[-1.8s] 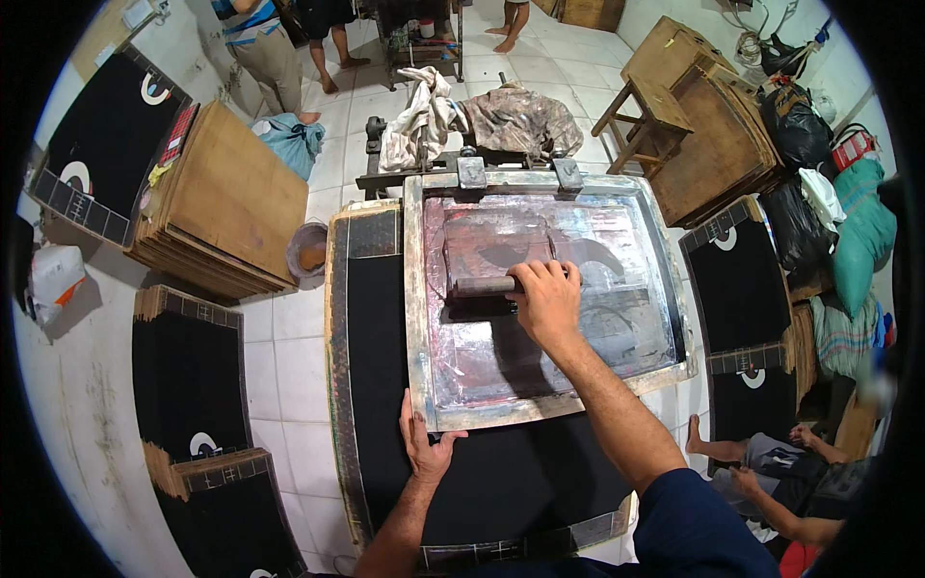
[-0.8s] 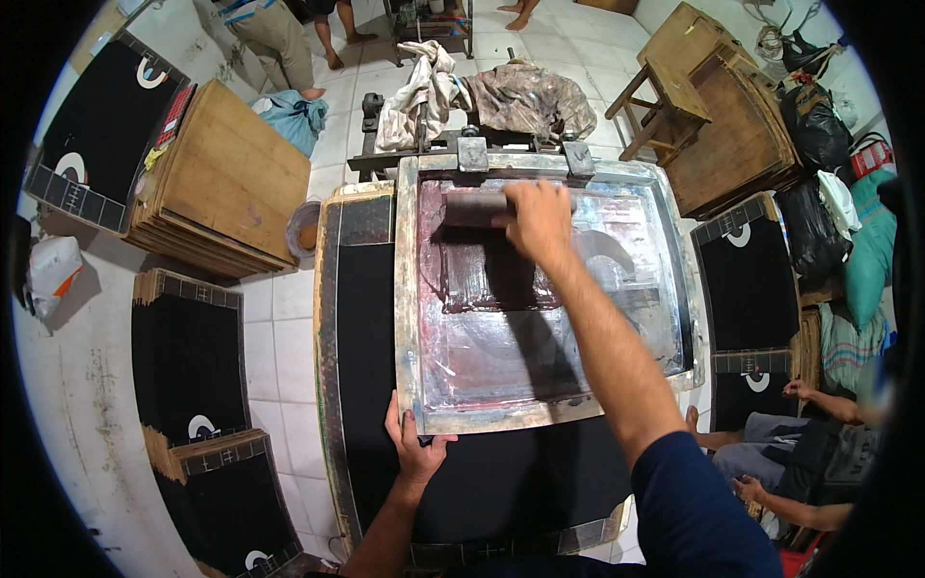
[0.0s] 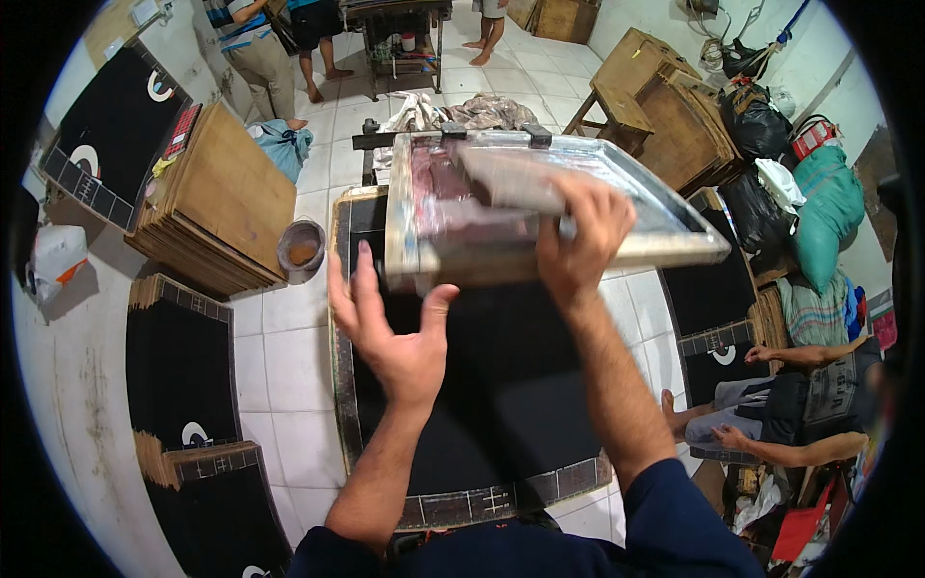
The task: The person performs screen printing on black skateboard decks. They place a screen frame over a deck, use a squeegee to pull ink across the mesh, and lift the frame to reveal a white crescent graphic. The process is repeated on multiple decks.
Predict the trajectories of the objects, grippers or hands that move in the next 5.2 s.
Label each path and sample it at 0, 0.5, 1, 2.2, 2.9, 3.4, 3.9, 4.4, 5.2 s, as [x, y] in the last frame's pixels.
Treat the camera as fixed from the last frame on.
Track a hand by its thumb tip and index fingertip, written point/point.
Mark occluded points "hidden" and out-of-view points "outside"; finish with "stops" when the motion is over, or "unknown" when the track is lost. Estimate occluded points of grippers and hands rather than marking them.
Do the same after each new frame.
wooden squeegee: [523, 182] [529, 4] [540, 3] [520, 4] outside [519, 5] [518, 3] outside [521, 132]
screen printing frame: [535, 205] [546, 102] [539, 89] [554, 86] [560, 105] [561, 103] [561, 96] [558, 65] [560, 179]
board with black fabric: hidden hidden hidden [324, 391] [419, 363] [452, 349] [480, 366] [470, 364] [463, 355]
left hand: [417, 292]/[350, 258] [572, 528]/[594, 503] [376, 513]/[375, 513] [303, 476]/[300, 480] [503, 511]/[472, 480] [324, 497]/[342, 512] [379, 505]/[346, 497] [377, 504]/[345, 499] [398, 356]/[385, 321]
right hand: [551, 216]/[551, 180] [549, 23]/outside [552, 16]/outside [539, 20]/outside [524, 18]/outside [536, 20]/outside [529, 13]/outside outside [545, 160]/[545, 127]

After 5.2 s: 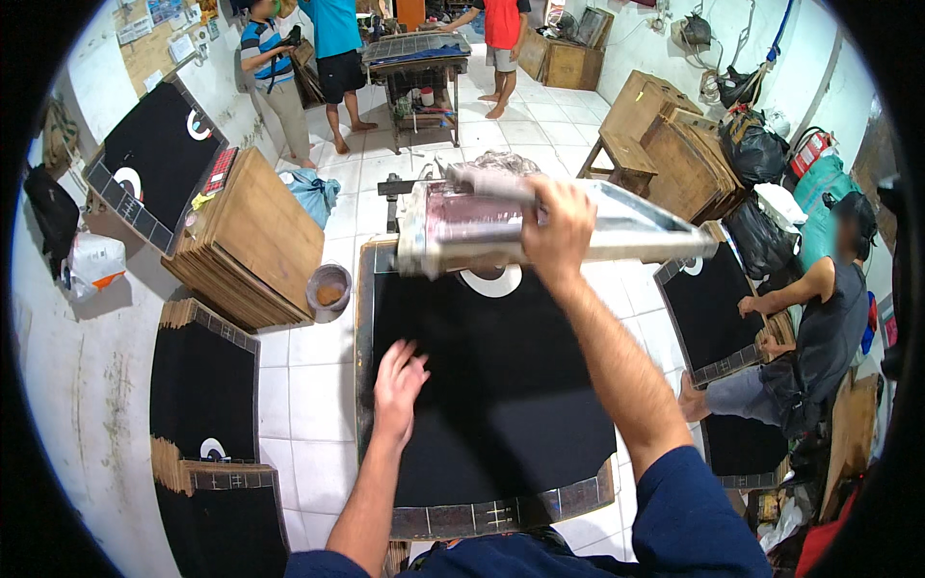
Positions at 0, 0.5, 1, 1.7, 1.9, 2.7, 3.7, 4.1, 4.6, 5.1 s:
wooden squeegee: [509, 188] [501, 282] [489, 265] [493, 291] [494, 292] [497, 272] [497, 297] [517, 269] [515, 107] [520, 73]
screen printing frame: [542, 224] [518, 297] [515, 300] [516, 300] [517, 300] [515, 297] [520, 300] [528, 259] [541, 185] [533, 145]
left hand: [412, 370]/[403, 344] [461, 392]/[411, 376] [469, 404]/[417, 372] [471, 403]/[418, 371] [467, 400]/[413, 366] [464, 402]/[429, 379] [461, 400]/[431, 377] [462, 343]/[393, 315] [367, 509]/[363, 512] [381, 547]/[376, 541]
right hand: [529, 209]/[527, 183] [503, 288]/[498, 272] [485, 274]/[489, 260] [491, 298]/[491, 282] [494, 298]/[492, 287] [494, 282]/[495, 267] [504, 308]/[496, 292] [533, 298]/[525, 269] [538, 124]/[540, 101] [534, 90]/[547, 66]

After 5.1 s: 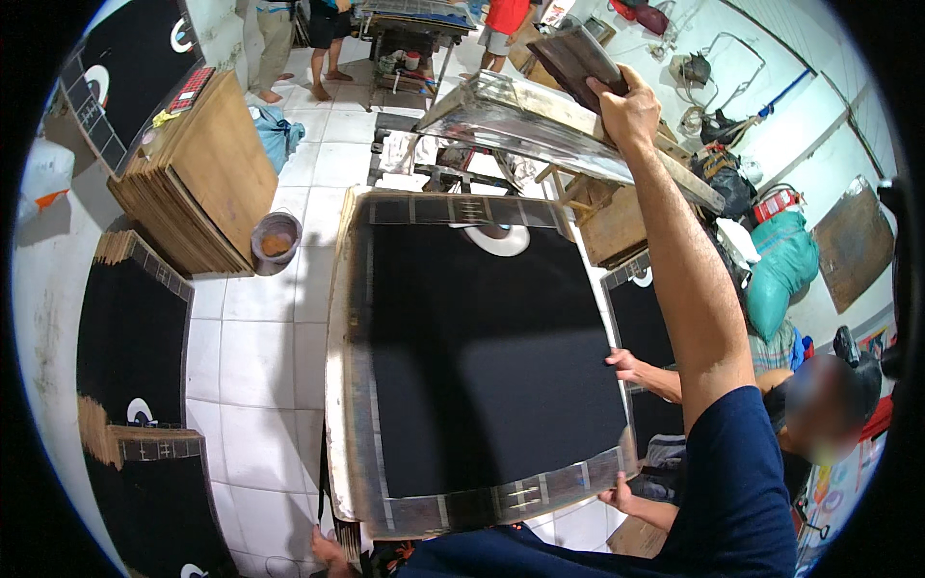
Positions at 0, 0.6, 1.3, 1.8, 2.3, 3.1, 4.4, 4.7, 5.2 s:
wooden squeegee: [581, 61] [571, 60] [561, 47] [568, 51] [573, 60] hidden [502, 289] [482, 254] [477, 251]
screen printing frame: [571, 130] [579, 133] [583, 139] [583, 130] [577, 139] [576, 115] [521, 269] [498, 275] [495, 278]
board with black fabric: hidden [290, 394] [397, 361] [387, 355] [452, 369] [440, 369] [446, 357] stops
left hand: [324, 530]/[318, 524] [230, 387]/[218, 379] [576, 467]/[587, 438] [251, 473]/[269, 483] [309, 448]/[317, 468] [333, 460]/[311, 464] [389, 332]/[406, 338] [434, 377]/[388, 347] [437, 382]/[389, 343]
right hand: [592, 80]/[607, 64] [587, 75]/[597, 59] [578, 72]/[583, 50] [581, 69]/[591, 50] [583, 75]/[598, 57] [589, 44]/[604, 33] [507, 307]/[511, 284] [485, 262]/[485, 246] [470, 261]/[477, 247]

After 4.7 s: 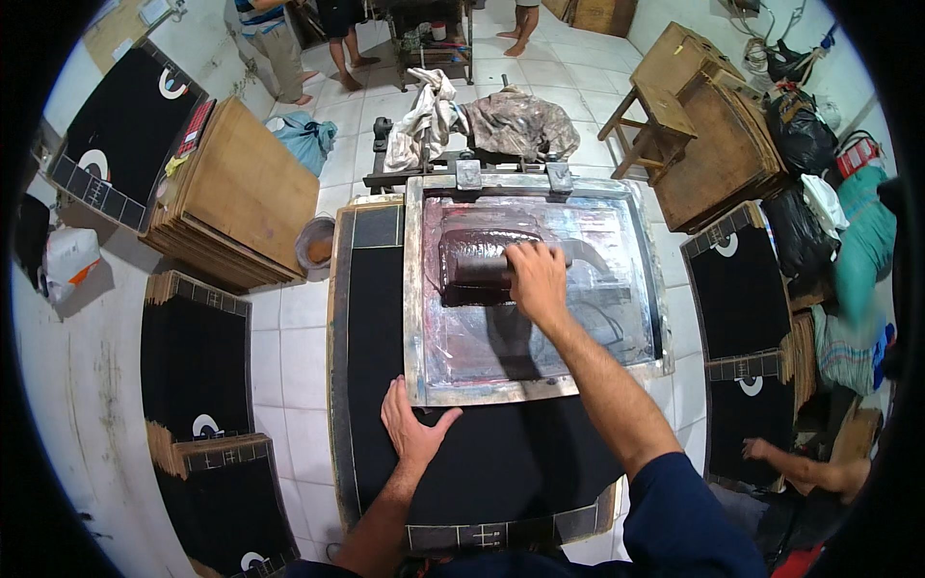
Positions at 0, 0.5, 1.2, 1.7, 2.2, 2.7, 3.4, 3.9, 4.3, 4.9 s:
wooden squeegee: [506, 264] [500, 261] [499, 293] [501, 285] [503, 264] [495, 244] [543, 161] outside outside outside
screen printing frame: [532, 286] [530, 288] [530, 291] [534, 288] [530, 288] [531, 286] [553, 239] [567, 95] [548, 79] [573, 77]
left hand: [455, 410]/[401, 382] [461, 414]/[401, 378] [458, 413]/[401, 379] [455, 409]/[415, 379] [454, 411]/[414, 375] [453, 411]/[413, 376] [396, 345]/[279, 291] [374, 507]/[375, 513] [373, 533]/[372, 534] [258, 436]/[258, 444]
right hand: [511, 273]/[507, 255] [494, 273]/[500, 256] [500, 297]/[500, 282] [506, 292]/[504, 280] [506, 278]/[504, 256] [499, 257]/[497, 237] [587, 203]/[585, 162] [585, 1]/outside outside outside

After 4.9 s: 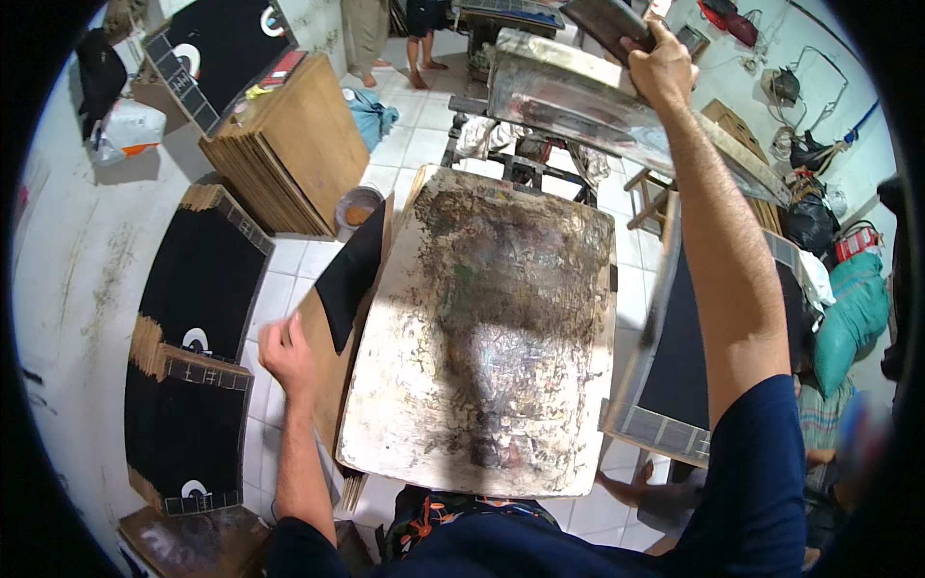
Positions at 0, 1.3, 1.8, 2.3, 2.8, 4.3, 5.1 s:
wooden squeegee: [610, 23] [611, 30] [615, 45] hidden hidden [531, 200] [525, 240]
screen printing frame: [622, 110] [628, 119] [630, 124] [624, 106] [624, 104] [549, 270] [550, 274]
board with black fabric: [340, 318] [452, 335] [487, 357] [487, 357] [490, 345] [487, 321] [487, 321]
left hand: [293, 316]/[289, 325] [290, 435]/[308, 445] [345, 423]/[338, 431] [355, 444]/[330, 433] [360, 426]/[329, 416] [466, 357]/[432, 307] [456, 360]/[424, 309]
right hand: [628, 42]/[640, 21] [632, 53]/[643, 34] [634, 56]/[651, 39] [628, 35]/[645, 20] [632, 25]/[650, 16] [525, 205]/[531, 193] [523, 241]/[521, 234]

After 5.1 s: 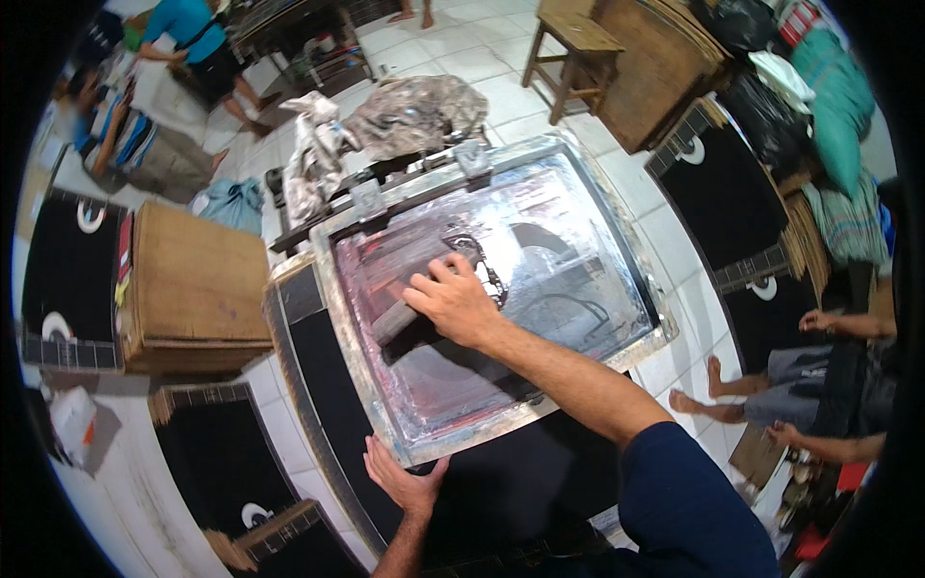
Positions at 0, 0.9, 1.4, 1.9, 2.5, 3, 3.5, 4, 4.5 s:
wooden squeegee: [423, 299] [433, 310] [441, 313] [432, 279] [441, 312] [441, 301] [414, 247] [468, 382] [295, 68]
screen printing frame: [488, 289] [488, 294] [482, 298] [481, 297] [477, 299] [477, 301] [479, 299] [480, 316] [404, 226]
left hand: [445, 454]/[377, 437] [448, 456]/[379, 438] [457, 453]/[385, 435] [455, 452]/[384, 435] [449, 451]/[378, 440] [457, 452]/[393, 444] [455, 454]/[390, 448] [442, 452]/[376, 445] [331, 467]/[307, 459]
right hand: [420, 303]/[413, 295] [426, 316]/[424, 293] [438, 323]/[435, 301] [429, 292]/[428, 271] [454, 318]/[439, 308] [449, 316]/[433, 292] [425, 259]/[416, 242] [497, 394]/[467, 379] [384, 94]/[352, 13]

